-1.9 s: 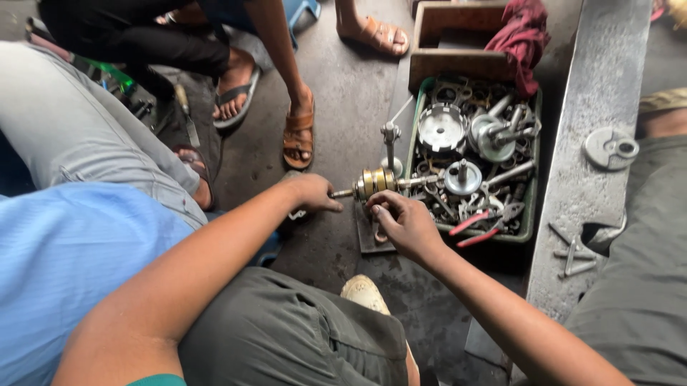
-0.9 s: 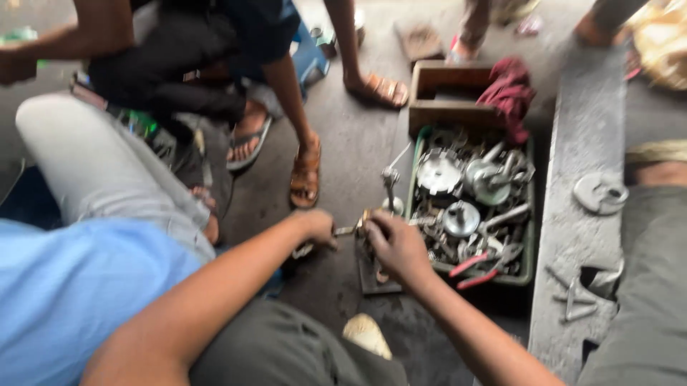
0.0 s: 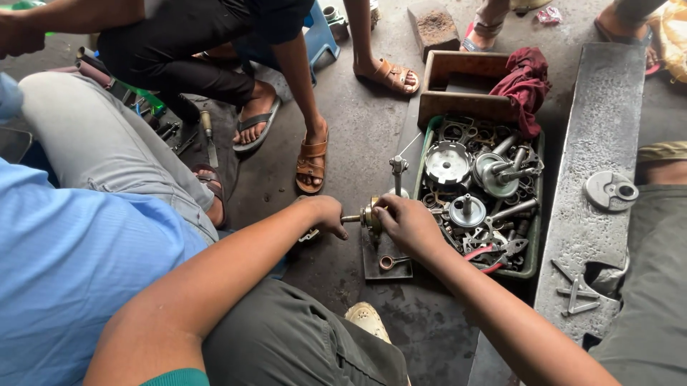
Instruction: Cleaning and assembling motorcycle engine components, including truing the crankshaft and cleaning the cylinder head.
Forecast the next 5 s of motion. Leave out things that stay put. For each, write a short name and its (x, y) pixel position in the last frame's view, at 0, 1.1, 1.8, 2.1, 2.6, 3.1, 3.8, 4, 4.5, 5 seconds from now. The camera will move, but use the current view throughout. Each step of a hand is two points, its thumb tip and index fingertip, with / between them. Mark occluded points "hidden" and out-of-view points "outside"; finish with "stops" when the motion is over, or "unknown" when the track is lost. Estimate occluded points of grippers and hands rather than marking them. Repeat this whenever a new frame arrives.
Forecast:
left hand: (346, 240)/(331, 229) (362, 209)/(334, 233) (348, 230)/(337, 229) (344, 229)/(338, 228) (341, 232)/(332, 234) (336, 232)/(336, 230) stops
right hand: (376, 210)/(379, 207) (374, 208)/(377, 206) (376, 212)/(378, 212) (377, 216)/(376, 216) (376, 214)/(374, 214) (377, 212)/(377, 212) (381, 211)/(380, 213) (383, 208)/(380, 209) (378, 213)/(376, 211) (439, 215)/(435, 209)

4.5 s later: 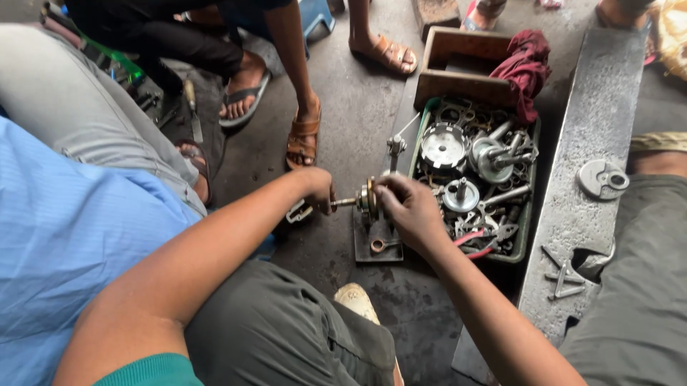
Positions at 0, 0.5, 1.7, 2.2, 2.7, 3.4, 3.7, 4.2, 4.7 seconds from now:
left hand: (325, 214)/(332, 208) (326, 211)/(333, 207) (329, 210)/(328, 204) (329, 203)/(328, 207) (324, 198)/(328, 202) (341, 206)/(327, 208) (343, 208)/(325, 211) (351, 213)/(341, 196) (349, 216)/(351, 193)
right hand: (377, 190)/(374, 189) (436, 194)/(432, 189) (435, 188)/(439, 206) (435, 189)/(434, 202) (435, 191)/(435, 206) (434, 189)/(439, 209) (433, 185)/(439, 208) (428, 188)/(429, 199) (427, 184)/(431, 209)

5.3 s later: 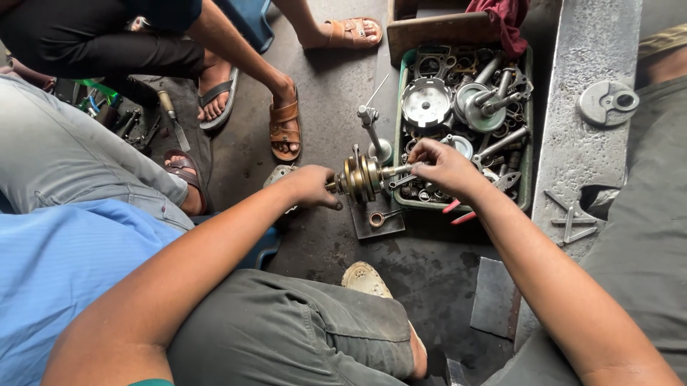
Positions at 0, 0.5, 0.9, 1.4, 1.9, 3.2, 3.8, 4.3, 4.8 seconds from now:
crankshaft with brass-coloured webs: (362, 178) (379, 192) (418, 178) (386, 190) (321, 246) hidden hidden hidden hidden
dirty white rag: hidden hidden hidden hidden hidden (628, 208) (559, 82) (650, 273) (613, 275)
left hand: (337, 207)/(330, 187) (355, 215)/(338, 200) (393, 201)/(372, 190) (365, 222)/(362, 180) (297, 257)/(299, 238) outside outside outside outside
right hand: (411, 171)/(412, 164) (422, 161)/(426, 183) (456, 154)/(459, 176) (419, 183)/(425, 192) (350, 258)/(355, 248) (606, 235)/(618, 209) (541, 83)/(534, 71) (626, 276)/(631, 265) (602, 218)/(588, 207)

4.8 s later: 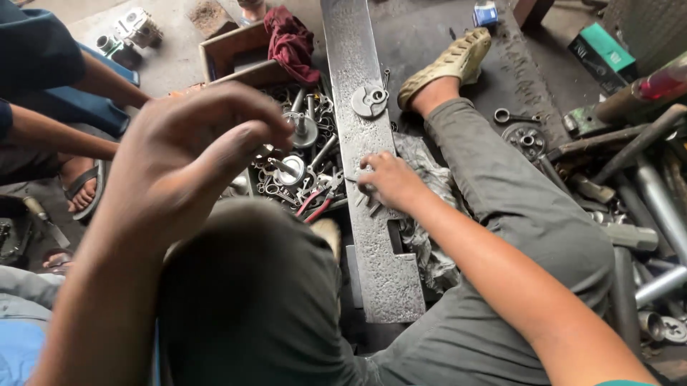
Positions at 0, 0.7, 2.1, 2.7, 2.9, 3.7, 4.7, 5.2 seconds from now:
steel hammer: (608, 175) (608, 175) (570, 179) (423, 177) (425, 178) (430, 174) (347, 33) (423, 135)
small steel stamping punch: (368, 194) (395, 106) (375, 98) (356, 97) (354, 101) (364, 106) (372, 111) (365, 129)
left hand: (267, 125)/(285, 122) (391, 84)/(395, 105) (383, 95)/(384, 90) (354, 79)/(360, 87) (350, 85)/(357, 88) (359, 103)/(366, 100) (356, 115)/(369, 98) (354, 113)/(361, 102)
right hand: (371, 189)/(359, 185) (403, 101)/(391, 104) (585, 189)/(597, 183) (421, 193)/(431, 182) (422, 190)/(430, 191) (427, 181)/(427, 189) (353, 62)/(357, 52) (417, 154)/(426, 158)

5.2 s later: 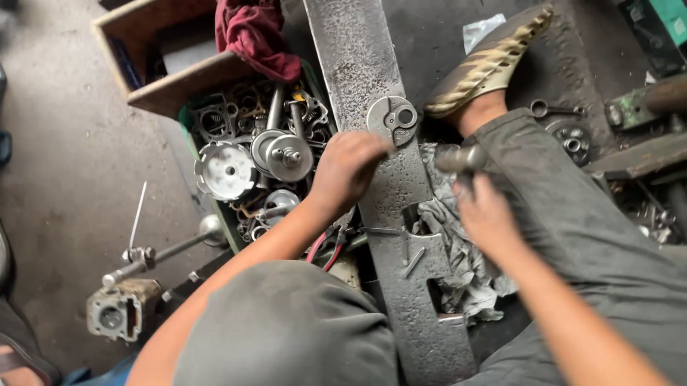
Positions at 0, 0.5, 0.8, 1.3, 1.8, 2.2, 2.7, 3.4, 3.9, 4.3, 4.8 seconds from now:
steel hammer: (462, 164) (450, 173) (449, 176) (448, 181) (448, 182) (448, 181) (457, 160) (409, 144) (451, 194) (445, 191) (444, 193)
small steel stamping punch: (387, 164) (384, 198) stops
small steel stamping punch: (383, 231) (373, 188) (366, 160) (349, 139) (379, 135) (377, 136) (382, 141) hidden hidden (382, 172) (382, 172)
small steel stamping punch: (405, 247) (405, 247) (405, 247) (405, 247) (405, 247) (405, 247) (405, 247) (405, 247) (405, 247) (392, 209) (374, 158)
left hand: (379, 158)/(390, 145) (375, 237)/(383, 226) (370, 174)/(372, 150) (356, 142)/(355, 121) (383, 142)/(399, 132) (383, 142)/(395, 136) (372, 152)/(395, 139) (369, 155)/(386, 134) (381, 176)/(395, 162) (390, 247)/(407, 244) (372, 157)/(382, 141)
right hand: (455, 190)/(463, 190) (445, 191)/(452, 184) (443, 194)/(451, 187) (443, 195)/(449, 189) (443, 195)/(449, 189) (442, 194)/(448, 192) (449, 182)/(457, 184) (405, 156)/(416, 141) (454, 214)/(465, 199) (443, 208)/(454, 200) (441, 211)/(453, 201)

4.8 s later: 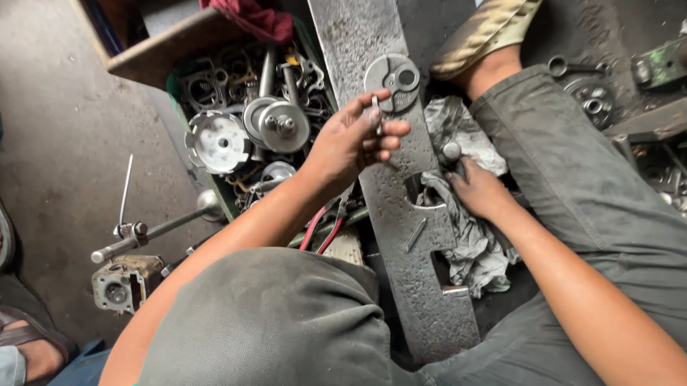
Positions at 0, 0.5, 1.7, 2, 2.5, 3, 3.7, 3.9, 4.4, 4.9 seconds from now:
dirty white rag: (469, 214) (469, 214) (459, 169) (451, 152) (477, 197) stops
steel hammer: (451, 157) (451, 156) (427, 82) (488, 38) (416, 83) (423, 95) (463, 159) (462, 160) stops
small steel stamping punch: (377, 116) (357, 93) (390, 103) (394, 106) (395, 104) (396, 102) hidden hidden hidden hidden
small steel stamping punch: (415, 235) (415, 235) (415, 235) (415, 235) (415, 235) (415, 235) (415, 235) (407, 203) (384, 121) (384, 104)
left hand: (374, 110)/(385, 94) (367, 96)/(374, 76) (379, 113)/(396, 96) (381, 116)/(401, 97) (380, 118)/(397, 95) (381, 118)/(399, 97) (382, 196)/(406, 186) (395, 213)/(428, 210) (389, 124)/(387, 110) (376, 91)/(367, 77)
right hand: (447, 175)/(460, 165) (449, 175)/(459, 167) (435, 112)/(439, 80) (479, 72)/(478, 74) (420, 113)/(425, 86) (425, 130)/(432, 115) (456, 172)/(463, 164) (457, 174)/(465, 165) stops

